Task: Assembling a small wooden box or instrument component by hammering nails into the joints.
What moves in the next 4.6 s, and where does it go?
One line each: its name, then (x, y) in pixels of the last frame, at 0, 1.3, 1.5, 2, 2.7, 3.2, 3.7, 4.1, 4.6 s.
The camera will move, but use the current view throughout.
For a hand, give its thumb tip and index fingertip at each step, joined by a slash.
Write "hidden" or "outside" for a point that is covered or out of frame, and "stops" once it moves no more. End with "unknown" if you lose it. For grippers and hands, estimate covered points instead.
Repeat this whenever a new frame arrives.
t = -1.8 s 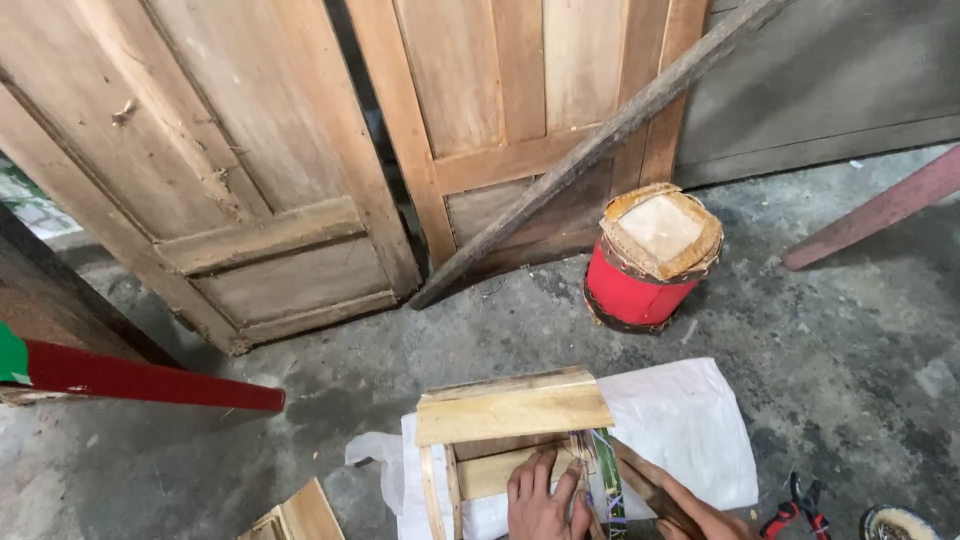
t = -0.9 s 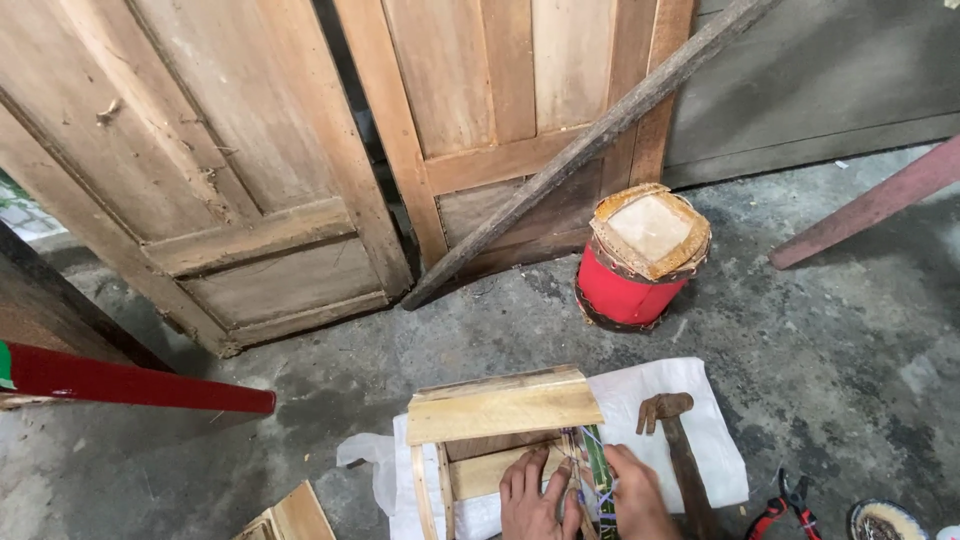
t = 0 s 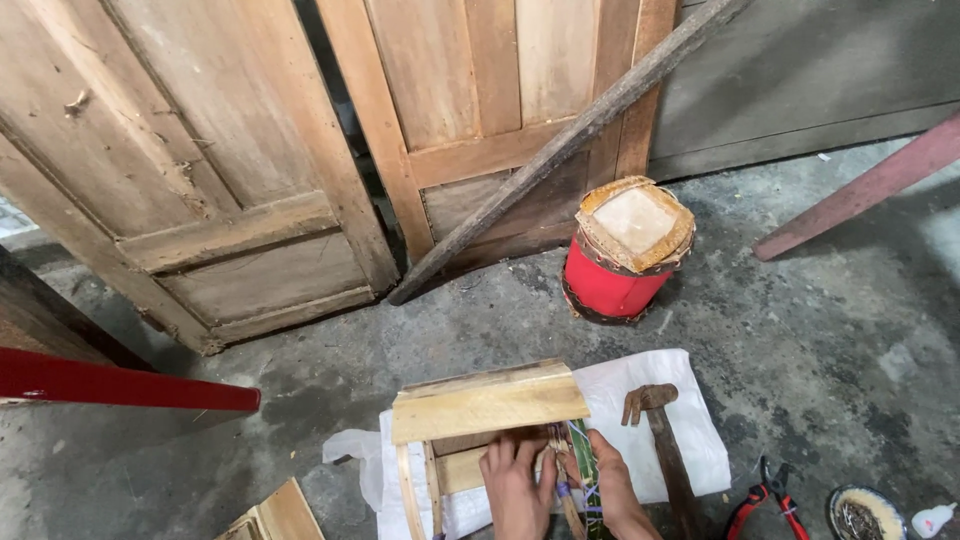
left hand: (552, 457)/(544, 444) (550, 455)/(549, 448) (531, 455)/(530, 439) (549, 450)/(547, 441) (548, 452)/(547, 441) (559, 456)/(559, 444) stops
right hand: (582, 461)/(566, 442) (597, 459)/(566, 430) (564, 461)/(565, 429) (573, 465)/(561, 429) (571, 463)/(559, 432) (576, 462)/(559, 432) (568, 463)/(560, 437) (571, 469)/(562, 447) (657, 483)/(679, 439)

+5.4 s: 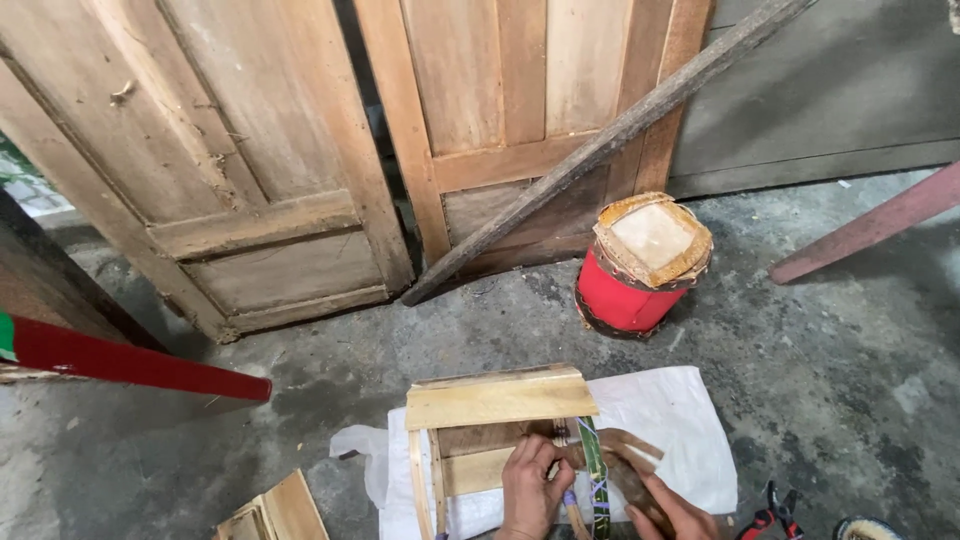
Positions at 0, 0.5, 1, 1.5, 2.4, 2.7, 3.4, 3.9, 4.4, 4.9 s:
rusty claw hammer: (630, 483) (625, 486) (628, 487) (624, 493) (619, 497) (622, 494) (617, 494) (630, 491) (618, 499) (619, 501)
right hand: (635, 521)/(647, 478) (633, 509)/(635, 467) (637, 516)/(640, 494) (626, 515)/(618, 477) (619, 524)/(608, 467) (621, 505)/(605, 462) (616, 517)/(616, 473) (632, 526)/(628, 471) (617, 519)/(613, 469) (619, 525)/(618, 473)

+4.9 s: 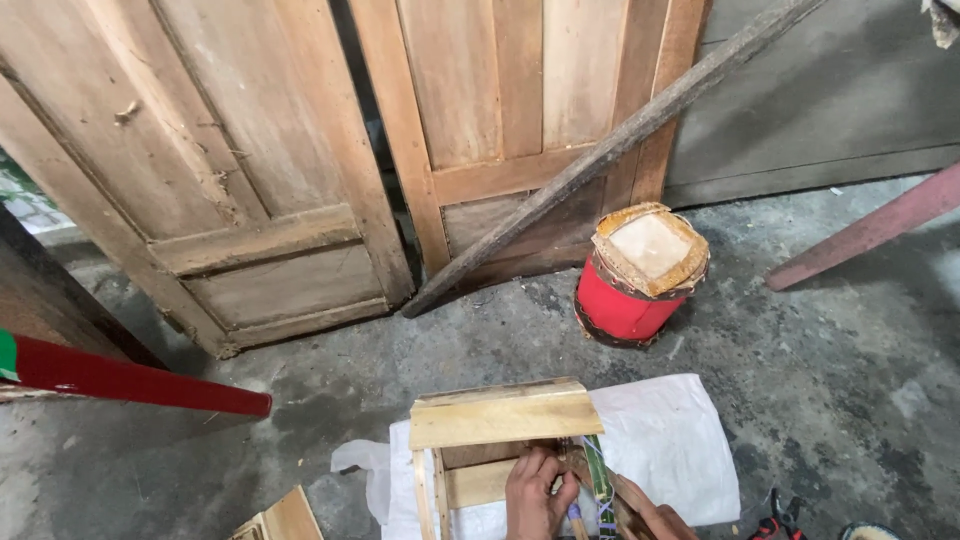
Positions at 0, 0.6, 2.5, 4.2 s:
left hand: (571, 479)/(565, 473) (569, 478)/(563, 476) (565, 476)/(564, 468) (424, 539)/(426, 515)
right hand: (621, 529)/(619, 477) (624, 531)/(616, 472) (642, 535)/(639, 509) (575, 491)/(578, 436)

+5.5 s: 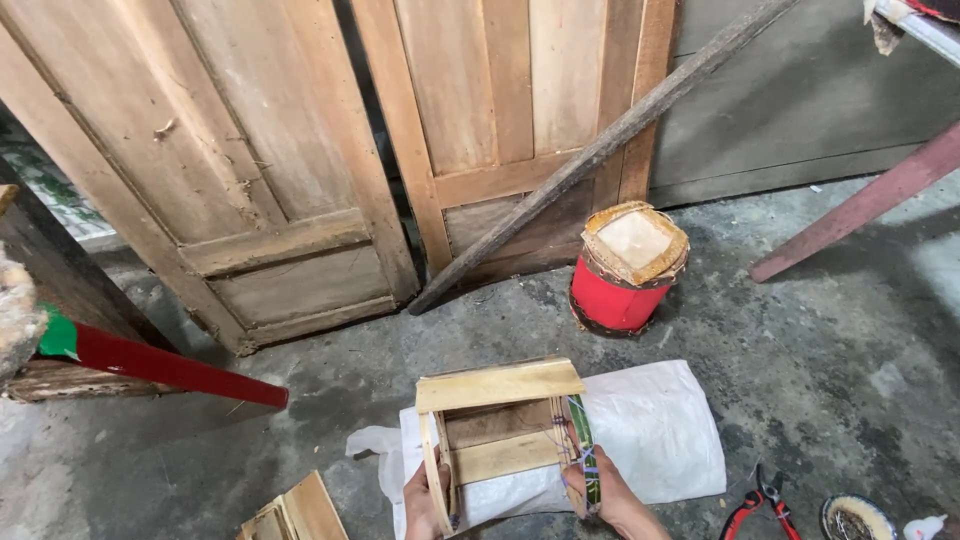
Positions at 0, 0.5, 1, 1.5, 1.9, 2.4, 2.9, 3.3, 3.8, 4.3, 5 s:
right hand: (568, 473)/(568, 441) (565, 472)/(574, 443) (566, 478)/(569, 434) (564, 475)/(571, 433) (562, 477)/(573, 456) (561, 475)/(573, 465) (561, 477)/(566, 468) (560, 476)/(566, 471) (560, 475)/(567, 473) (564, 474)/(570, 468) (564, 480)/(576, 461)

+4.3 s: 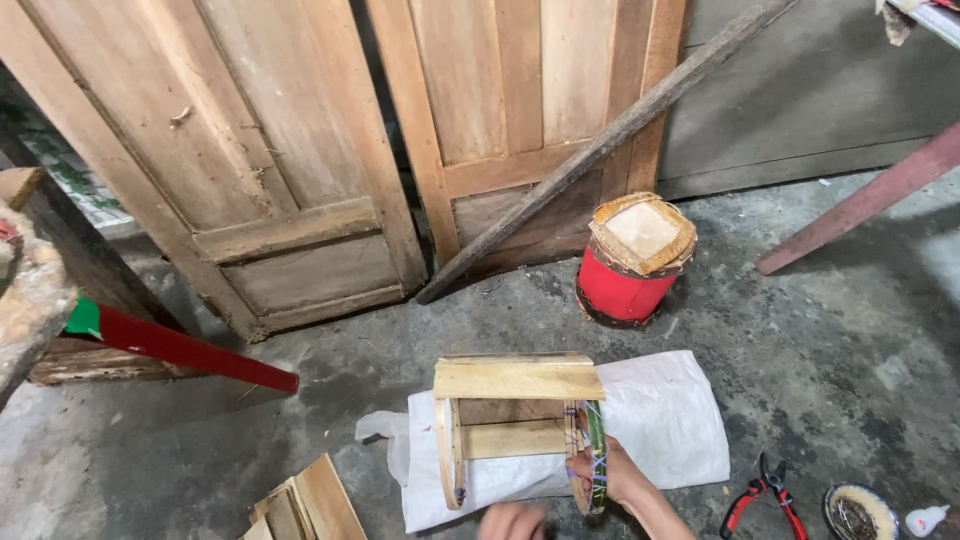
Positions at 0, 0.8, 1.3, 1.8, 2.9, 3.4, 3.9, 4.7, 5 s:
rusty claw hammer: hidden hidden hidden hidden hidden hidden (648, 478) (615, 467) (615, 465)
right hand: (569, 465)/(575, 460) (569, 470)/(581, 452) (572, 467)/(578, 412) (571, 461)/(578, 413) unknown

